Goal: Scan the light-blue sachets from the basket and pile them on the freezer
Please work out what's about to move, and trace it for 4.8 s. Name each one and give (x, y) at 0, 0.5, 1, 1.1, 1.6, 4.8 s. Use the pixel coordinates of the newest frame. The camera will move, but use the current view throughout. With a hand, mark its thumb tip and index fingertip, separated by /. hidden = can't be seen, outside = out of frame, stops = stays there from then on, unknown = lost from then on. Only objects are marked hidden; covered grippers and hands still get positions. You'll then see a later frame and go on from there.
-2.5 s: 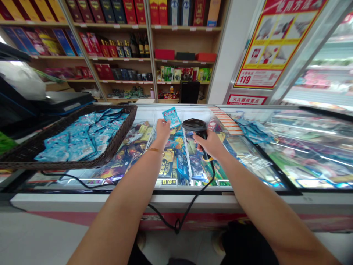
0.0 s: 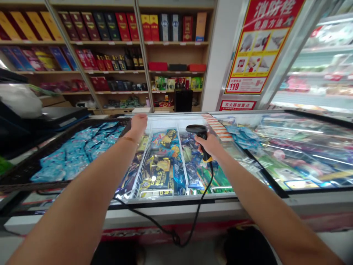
black and yellow barcode scanner: (201, 135) (197, 142) (195, 142) (196, 142) (198, 141) (279, 135)
left hand: (146, 119)/(147, 117) (119, 131)/(117, 129) (115, 125)/(114, 125) (115, 122)/(116, 121) (170, 141)/(173, 143) unknown
right hand: (193, 138)/(198, 139) (188, 145)/(194, 147) (188, 146)/(192, 148) (188, 146)/(192, 148) (192, 144)/(196, 146) (265, 136)/(270, 139)

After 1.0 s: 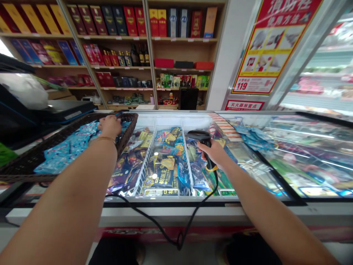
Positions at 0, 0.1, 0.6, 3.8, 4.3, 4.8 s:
black and yellow barcode scanner: (204, 141) (204, 140) (207, 140) (299, 136) (291, 137) (222, 131)
light-blue sachet: hidden hidden (180, 133) hidden (257, 125) hidden
left hand: (120, 119)/(119, 120) (120, 116)/(121, 116) (176, 138)/(179, 141) unknown
right hand: (196, 145)/(200, 146) (196, 144)/(200, 146) (200, 142)/(204, 145) (282, 137)/(287, 141) (277, 138)/(281, 141) (213, 133)/(218, 136)

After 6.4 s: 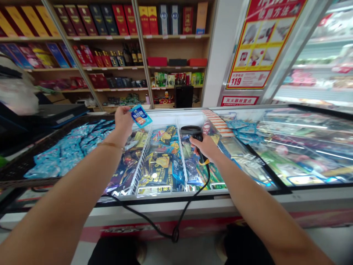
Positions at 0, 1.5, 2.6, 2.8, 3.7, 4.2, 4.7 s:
black and yellow barcode scanner: (196, 135) (194, 137) (193, 138) (192, 137) (285, 134) (293, 136) (218, 129)
light-blue sachet: (140, 116) (161, 124) (165, 124) (165, 125) (240, 126) (252, 136) hidden
left hand: (131, 113)/(130, 108) (166, 128)/(163, 128) (164, 130)/(161, 130) (165, 130)/(161, 130) (238, 132)/(234, 128) (246, 137)/(245, 134) (159, 117)/(161, 115)
right hand: (190, 140)/(193, 141) (187, 142)/(191, 143) (187, 144)/(191, 144) (187, 144)/(191, 145) (272, 136)/(276, 139) (277, 138)/(282, 141) (210, 131)/(214, 134)

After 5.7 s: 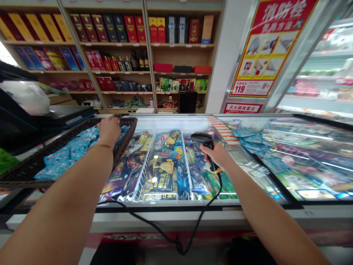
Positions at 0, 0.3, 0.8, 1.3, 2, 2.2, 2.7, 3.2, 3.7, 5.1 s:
black and yellow barcode scanner: (207, 143) (206, 144) (206, 143) (204, 145) (202, 145) (201, 145) (204, 145) (278, 141) (293, 149) (200, 143)
light-blue sachet: hidden (155, 127) (169, 138) (176, 139) (171, 135) (171, 135) (172, 135) (245, 145) (273, 154) hidden
left hand: (118, 122)/(118, 122) (150, 125)/(157, 123) (171, 138)/(163, 138) (173, 141)/(171, 142) (168, 138)/(168, 138) (168, 138)/(168, 138) (170, 138)/(170, 137) (236, 149)/(234, 147) (248, 148)/(248, 144) (118, 135)/(114, 134)
right hand: (199, 147)/(203, 148) (199, 147)/(203, 149) (199, 147)/(203, 149) (197, 150)/(202, 151) (196, 151)/(201, 154) (196, 152)/(201, 154) (198, 149)/(202, 151) (265, 143)/(270, 147) (279, 150)/(285, 153) (193, 148)/(198, 150)

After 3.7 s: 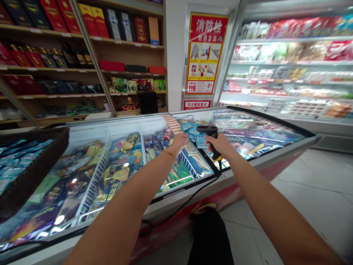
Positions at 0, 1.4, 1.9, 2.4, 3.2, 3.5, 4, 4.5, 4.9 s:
black and yellow barcode scanner: (211, 135) (143, 145) (144, 145) (143, 144) (140, 145) (141, 145) (146, 142) (204, 133) (224, 136)
light-blue sachet: hidden hidden (32, 134) (105, 138) (111, 137) (111, 137) (117, 138) (181, 137) (202, 138)
left hand: (189, 140)/(190, 136) (36, 156)/(26, 156) outside (107, 139)/(101, 140) (113, 141)/(110, 140) (113, 142)/(109, 141) (116, 142)/(115, 141) (180, 138)/(178, 137) (199, 137)/(198, 136)
right hand: (205, 137)/(207, 139) (136, 151)/(142, 151) (137, 151)/(142, 151) (138, 150)/(142, 150) (134, 152)/(140, 153) (136, 152)/(141, 155) (140, 147)/(145, 148) (197, 136)/(200, 138) (216, 138)/(219, 140)

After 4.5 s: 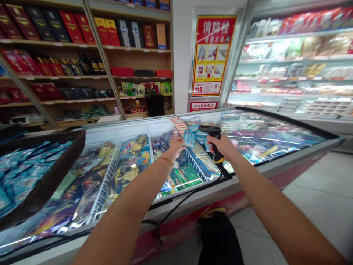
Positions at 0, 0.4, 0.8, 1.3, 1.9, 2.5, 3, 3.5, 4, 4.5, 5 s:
black and yellow barcode scanner: (213, 135) (234, 138) (210, 137) (147, 139) (147, 147) (147, 146) (150, 142) (147, 144) (148, 146) (149, 145) (181, 139)
light-blue sachet: (189, 139) (211, 140) hidden hidden hidden hidden hidden hidden hidden hidden hidden
light-blue sachet: hidden hidden hidden hidden hidden hidden hidden (126, 139) (128, 137) (128, 138) (161, 137)
left hand: (188, 140)/(186, 139) (208, 139)/(207, 138) (181, 134)/(179, 132) (79, 136)/(79, 135) (73, 156)/(57, 155) (54, 145)/(44, 144) unknown
right hand: (206, 138)/(209, 140) (226, 140)/(229, 142) (204, 140)/(207, 141) (141, 144)/(146, 145) (141, 152)/(146, 153) (140, 153)/(145, 153) (143, 147)/(148, 148) (142, 150)/(147, 151) (142, 152)/(147, 153) (144, 151)/(148, 152) (174, 142)/(178, 144)

